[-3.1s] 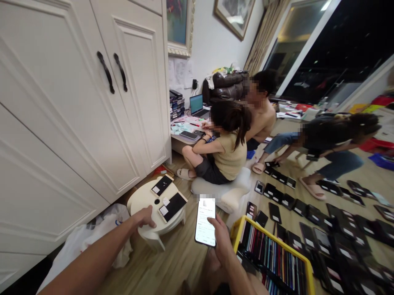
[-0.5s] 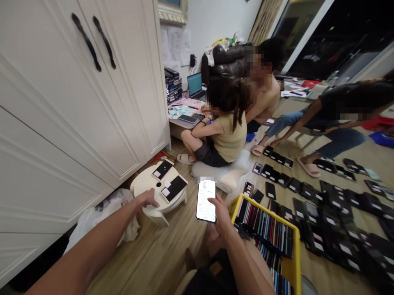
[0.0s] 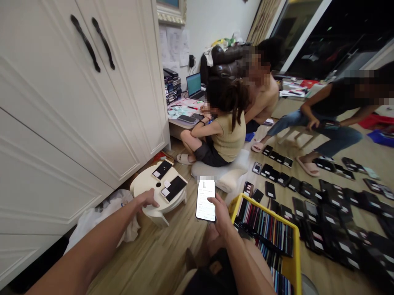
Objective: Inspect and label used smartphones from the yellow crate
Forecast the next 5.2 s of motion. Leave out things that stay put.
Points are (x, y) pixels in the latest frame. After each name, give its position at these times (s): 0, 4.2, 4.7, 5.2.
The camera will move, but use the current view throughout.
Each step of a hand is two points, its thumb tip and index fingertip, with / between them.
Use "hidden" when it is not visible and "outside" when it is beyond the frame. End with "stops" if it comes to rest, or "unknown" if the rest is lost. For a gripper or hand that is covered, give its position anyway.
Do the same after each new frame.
large white-and-gold smartphone with two labels: (174, 188) (174, 187) (197, 220) outside
left hand: (158, 207)/(155, 195) (170, 201)/(163, 191) unknown

